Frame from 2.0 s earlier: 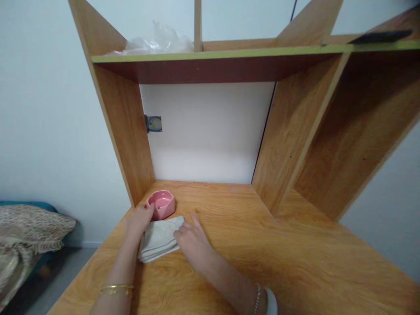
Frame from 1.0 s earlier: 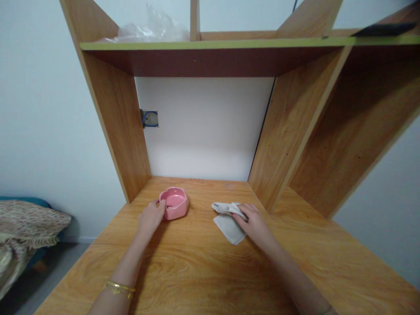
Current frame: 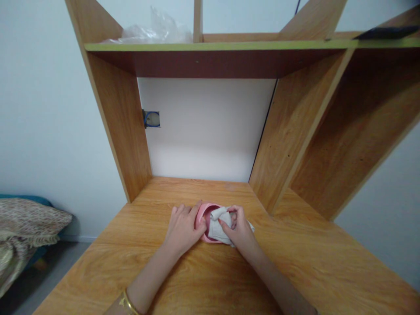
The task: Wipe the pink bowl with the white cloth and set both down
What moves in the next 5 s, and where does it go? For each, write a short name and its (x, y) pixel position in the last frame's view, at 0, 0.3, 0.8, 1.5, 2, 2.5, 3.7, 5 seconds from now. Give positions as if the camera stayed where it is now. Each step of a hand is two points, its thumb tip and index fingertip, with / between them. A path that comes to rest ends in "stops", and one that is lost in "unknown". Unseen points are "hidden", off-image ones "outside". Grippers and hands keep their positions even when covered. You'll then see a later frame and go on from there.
pink faceted bowl: (209, 220) (216, 221) (218, 214) (217, 216) (216, 217) (215, 218) (219, 210) (216, 222)
white cloth: (222, 226) (226, 232) (228, 229) (228, 233) (228, 234) (228, 234) (228, 235) (230, 238)
left hand: (202, 220)/(203, 204) (212, 228)/(213, 206) (223, 238)/(205, 200) (220, 239)/(211, 216) (220, 238)/(210, 215) (219, 237)/(210, 215) (222, 237)/(208, 207) (218, 240)/(211, 213)
right hand: (222, 220)/(224, 209) (225, 223)/(227, 204) (230, 217)/(230, 204) (223, 218)/(231, 203) (224, 220)/(232, 203) (226, 222)/(235, 201) (228, 216)/(236, 198) (226, 219)/(236, 198)

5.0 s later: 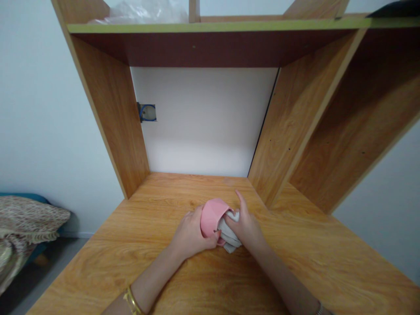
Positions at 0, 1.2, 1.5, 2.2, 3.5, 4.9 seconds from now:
pink faceted bowl: (215, 217) (218, 208) (217, 209) (214, 220) (215, 209) (219, 207)
left hand: (217, 234)/(210, 208) (223, 234)/(207, 204) (219, 232)/(206, 203) (216, 237)/(208, 203) (217, 229)/(205, 198) (222, 231)/(208, 202)
right hand: (225, 214)/(235, 193) (227, 210)/(233, 193) (223, 213)/(233, 194) (224, 216)/(231, 195) (221, 215)/(228, 199) (229, 211)/(236, 193)

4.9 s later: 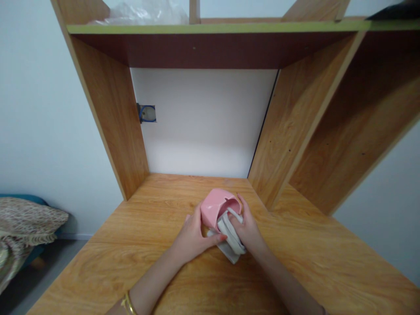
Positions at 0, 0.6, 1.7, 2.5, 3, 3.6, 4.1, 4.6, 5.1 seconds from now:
pink faceted bowl: (219, 208) (216, 217) (218, 210) (212, 218) (217, 212) (217, 211) (216, 217) (215, 211) (219, 207)
left hand: (222, 233)/(208, 203) (220, 239)/(208, 205) (222, 235)/(207, 203) (219, 237)/(207, 208) (218, 230)/(205, 200) (220, 234)/(209, 207) (217, 235)/(208, 207) (209, 219)/(199, 196) (220, 230)/(208, 209)
right hand: (229, 213)/(237, 194) (225, 216)/(239, 194) (227, 213)/(236, 193) (224, 219)/(233, 194) (230, 213)/(236, 194) (223, 213)/(236, 195) (227, 216)/(237, 192) (230, 215)/(235, 194) (226, 213)/(232, 195)

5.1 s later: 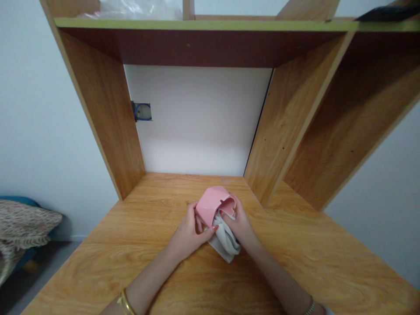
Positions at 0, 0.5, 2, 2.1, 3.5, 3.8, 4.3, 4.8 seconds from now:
pink faceted bowl: (215, 205) (213, 212) (209, 211) (208, 213) (212, 211) (208, 213) (195, 203) (192, 201)
white cloth: (224, 238) (227, 240) (226, 239) (227, 240) (228, 240) (229, 237) (227, 237) (213, 249)
left hand: (215, 227)/(203, 207) (214, 230)/(205, 208) (211, 225)/(200, 202) (210, 227)/(201, 202) (214, 230)/(202, 204) (209, 225)/(200, 205) (185, 201)/(186, 210) (181, 198)/(184, 212)
right hand: (221, 211)/(227, 193) (221, 213)/(230, 194) (220, 214)/(231, 194) (221, 213)/(232, 193) (221, 212)/(231, 194) (224, 209)/(235, 189) (231, 204)/(231, 212) (220, 212)/(219, 219)

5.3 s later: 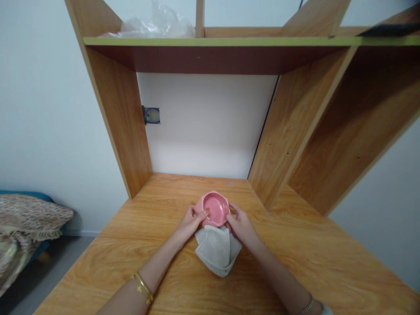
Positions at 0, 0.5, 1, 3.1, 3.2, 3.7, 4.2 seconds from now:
pink faceted bowl: (214, 209) (235, 206) (252, 204) stops
white cloth: (218, 249) (218, 249) (218, 249) (234, 243) (241, 243) (266, 234) (271, 233)
left hand: (208, 211)/(203, 212) (210, 214)/(211, 223) (210, 218)/(210, 225) (207, 235)/(205, 231) (205, 229)/(203, 227) (203, 232)/(202, 233) (202, 229)/(202, 231)

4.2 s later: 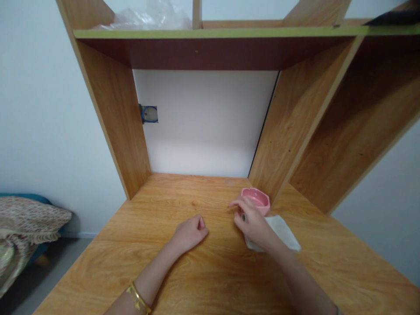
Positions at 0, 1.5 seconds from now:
left hand: (202, 229)/(203, 232) (209, 234)/(208, 218)

